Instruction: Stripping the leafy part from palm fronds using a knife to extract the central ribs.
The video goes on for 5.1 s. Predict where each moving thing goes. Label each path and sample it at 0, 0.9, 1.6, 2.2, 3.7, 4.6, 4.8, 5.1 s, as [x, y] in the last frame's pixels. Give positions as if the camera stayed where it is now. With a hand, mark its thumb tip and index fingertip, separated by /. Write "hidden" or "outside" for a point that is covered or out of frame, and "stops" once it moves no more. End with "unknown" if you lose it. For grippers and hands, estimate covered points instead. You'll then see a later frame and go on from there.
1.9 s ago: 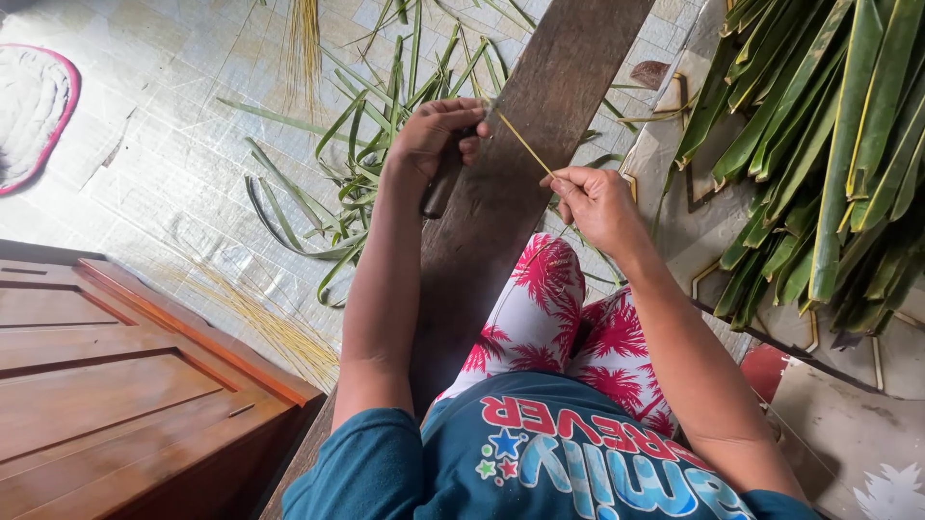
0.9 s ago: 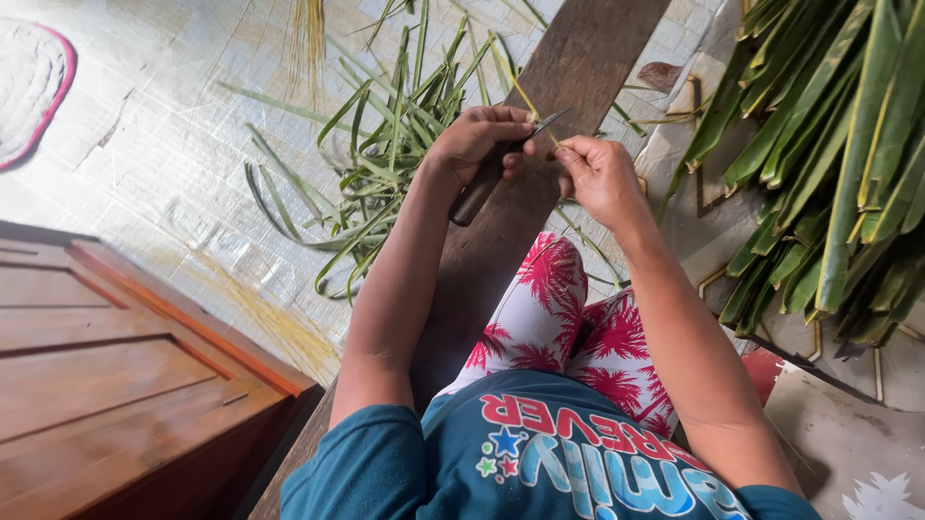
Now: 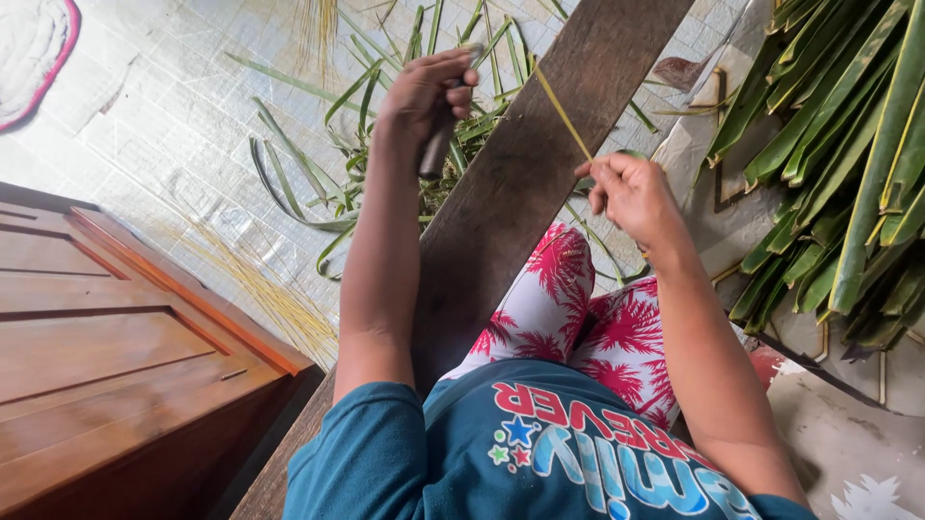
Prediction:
knife with dark wooden handle: [448, 117] [484, 138] [516, 152] [496, 141] [469, 115] [469, 129] stops
thin yellow palm rib: [594, 163] [589, 159] [599, 131] [589, 152] [610, 157] [615, 147] [635, 171] [636, 174]
left hand: [469, 64]/[479, 52] [521, 91]/[525, 88] [554, 118]/[562, 112] [532, 97]/[537, 95] [489, 77]/[494, 64] [490, 107]/[498, 57] [492, 105]/[504, 43] [487, 101]/[499, 39]
right hand: [594, 166]/[576, 177] [586, 162]/[573, 173] [591, 133]/[581, 137] [582, 155]/[573, 163] [610, 165]/[600, 165] [583, 121]/[580, 108] [596, 124]/[594, 125] [586, 124]/[578, 121]

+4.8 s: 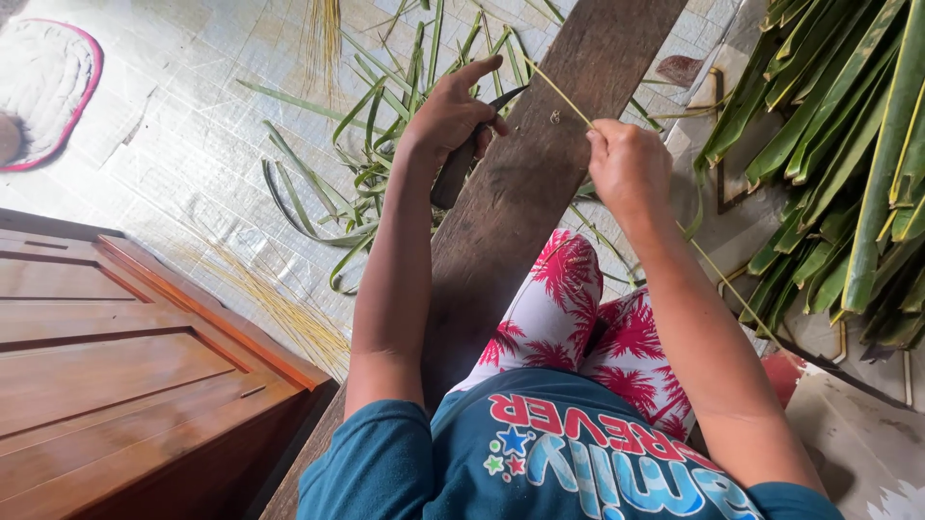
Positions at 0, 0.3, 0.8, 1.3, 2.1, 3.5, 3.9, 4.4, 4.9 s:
knife with dark wooden handle: [471, 143] [466, 141] [506, 119] [552, 136] [368, 133] [275, 346] [275, 273] [553, 191] [590, 182]
thin yellow palm rib: [636, 178] [637, 181] [651, 129] [607, 163] [528, 173] hidden hidden hidden hidden
left hand: [489, 121]/[498, 60] [484, 118]/[492, 56] [518, 114]/[513, 89] [574, 148]/[584, 124] [388, 151]/[379, 143] [267, 314]/[271, 322] [274, 230]/[278, 233] [580, 140]/[596, 147] [602, 149]/[618, 155]
right hand: [594, 134]/[592, 135] [583, 134]/[575, 132] [643, 128]/[637, 150] [608, 170]/[599, 166] [682, 226]/[684, 200] [661, 267]/[654, 226] [652, 297]/[642, 257] [850, 268]/[857, 263] outside

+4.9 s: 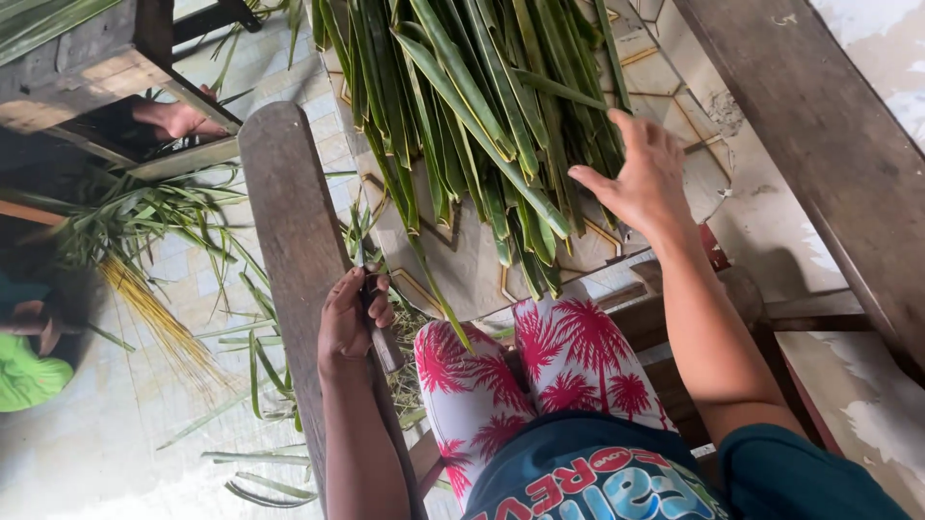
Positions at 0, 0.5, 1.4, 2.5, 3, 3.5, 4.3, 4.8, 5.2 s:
knife with dark wooden handle: [371, 300] [381, 268] [381, 263] [381, 261] [381, 269] [378, 270] [362, 280] [329, 276] [334, 285]
long green palm leaflet: hidden hidden hidden [645, 98] [656, 60] outside [511, 18] [198, 173] [210, 149]
left hand: [360, 273]/[376, 267] [378, 235]/[392, 235] [378, 228]/[395, 226] [381, 229]/[396, 230] [381, 233]/[396, 235] [376, 231]/[390, 231] [351, 236]/[380, 210] [318, 229]/[328, 204] [322, 243]/[334, 218]
right hand: [574, 169]/[610, 113] [640, 160]/[646, 114] [620, 167]/[619, 137] [632, 111]/[624, 104] [661, 63]/[675, 51] outside [584, 114]/[593, 65] [409, 276]/[383, 254] [365, 226]/[373, 238]

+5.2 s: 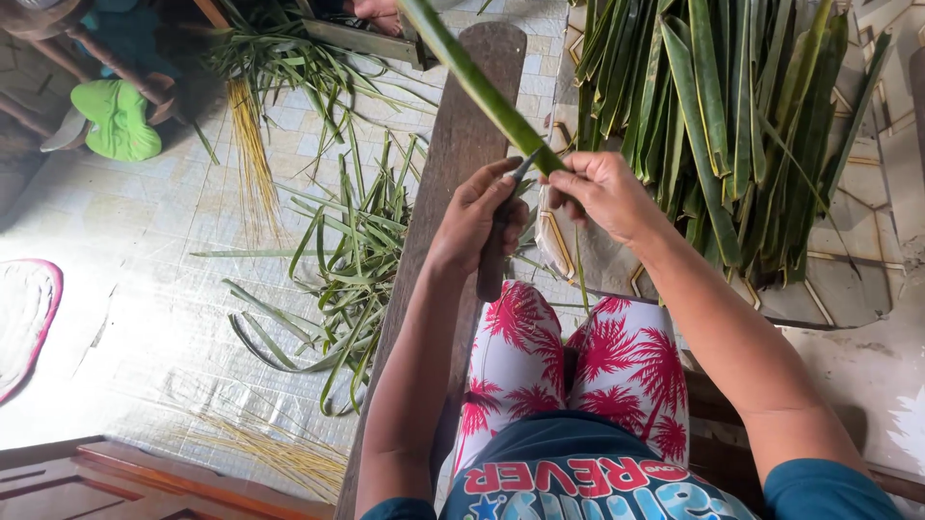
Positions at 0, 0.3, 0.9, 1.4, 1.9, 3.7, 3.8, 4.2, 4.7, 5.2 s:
knife with dark wooden handle: [500, 222] [507, 228] [506, 231] [506, 233] [496, 235] [296, 245] [300, 230] [503, 229] [489, 219] [483, 214]
long green palm leaflet: [460, 65] [495, 80] [503, 79] [472, 70] [409, 88] hidden hidden [526, 96] [492, 108] [468, 106]
left hand: [511, 180]/[522, 163] [521, 186]/[535, 179] [518, 191]/[535, 185] [517, 193]/[528, 187] [509, 190]/[509, 194] [284, 211]/[287, 210] [286, 196]/[287, 195] [538, 184]/[533, 210] [507, 180]/[502, 199] [497, 181]/[497, 200]
right hand: [551, 178]/[551, 192] [547, 161]/[549, 178] [550, 154]/[553, 179] [547, 170]/[555, 172] [534, 200]/[543, 202] unknown

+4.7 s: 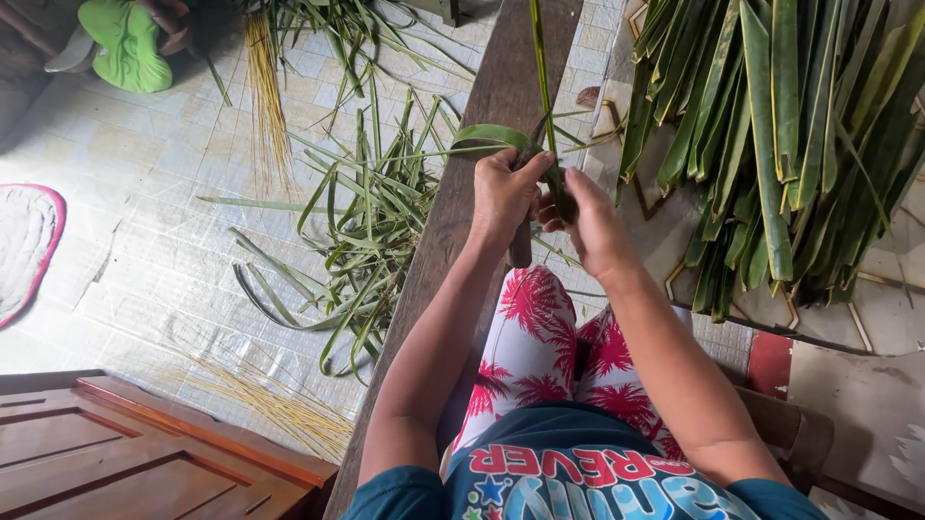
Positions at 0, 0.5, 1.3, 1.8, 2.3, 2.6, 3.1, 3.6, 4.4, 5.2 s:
knife with dark wooden handle: [522, 195] [516, 189] [420, 173] [437, 173] [439, 175] [448, 174] [505, 209] [499, 221] [510, 211] [504, 220]
long green palm leaflet: [542, 72] [515, 67] [644, 83] [583, 122] [559, 198] [573, 234] [611, 291] [599, 280] [622, 286] [600, 281]
left hand: [546, 155]/[538, 175] [536, 154]/[532, 175] [402, 117]/[418, 130] [449, 129]/[454, 131] [434, 110]/[457, 111] [462, 124]/[460, 130] [531, 167]/[527, 176] [515, 169]/[525, 181] [524, 173]/[530, 168] [524, 181]/[524, 174]
right hand: [568, 171]/[547, 180] [540, 150]/[537, 158] [646, 107]/[636, 111] [648, 251]/[635, 252] [731, 375]/[720, 361] [733, 413]/[717, 385] [618, 315]/[604, 312] [561, 220]/[553, 228] [577, 212]/[572, 223] [542, 194]/[534, 200]

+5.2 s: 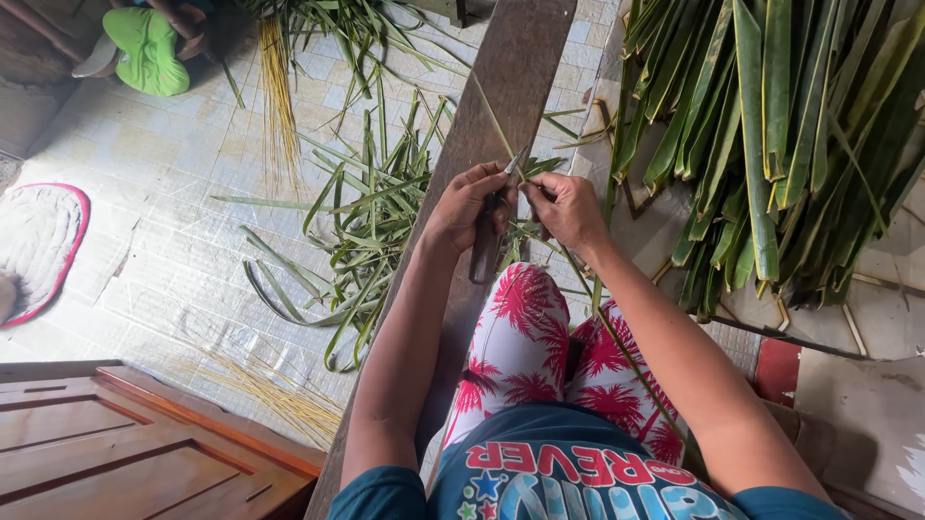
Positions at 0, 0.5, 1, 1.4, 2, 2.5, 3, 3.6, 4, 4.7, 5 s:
knife with dark wooden handle: [490, 214] [490, 215] [487, 218] [477, 220] [420, 194] [432, 199] [481, 220] [474, 216] [456, 208] [387, 197] [470, 223]
long green palm leaflet: [581, 274] [573, 250] [560, 236] [558, 238] [567, 252] [569, 261] [573, 266] stops
left hand: [508, 175]/[510, 169] [508, 179]/[510, 168] [502, 180]/[502, 168] [497, 181]/[500, 172] [418, 156]/[422, 142] [432, 158]/[423, 127] [501, 179]/[507, 167] [495, 177]/[501, 166] [470, 170]/[476, 160] [389, 155]/[392, 137] [490, 180]/[496, 169]
right hand: [525, 188]/[517, 194] [524, 184]/[517, 188] [522, 185]/[514, 185] [523, 193]/[517, 194] [512, 208]/[515, 213] [511, 197]/[514, 191] [519, 192]/[521, 182] [516, 198]/[518, 185] [509, 205]/[511, 191] [512, 205]/[514, 198] [516, 197]/[513, 190]

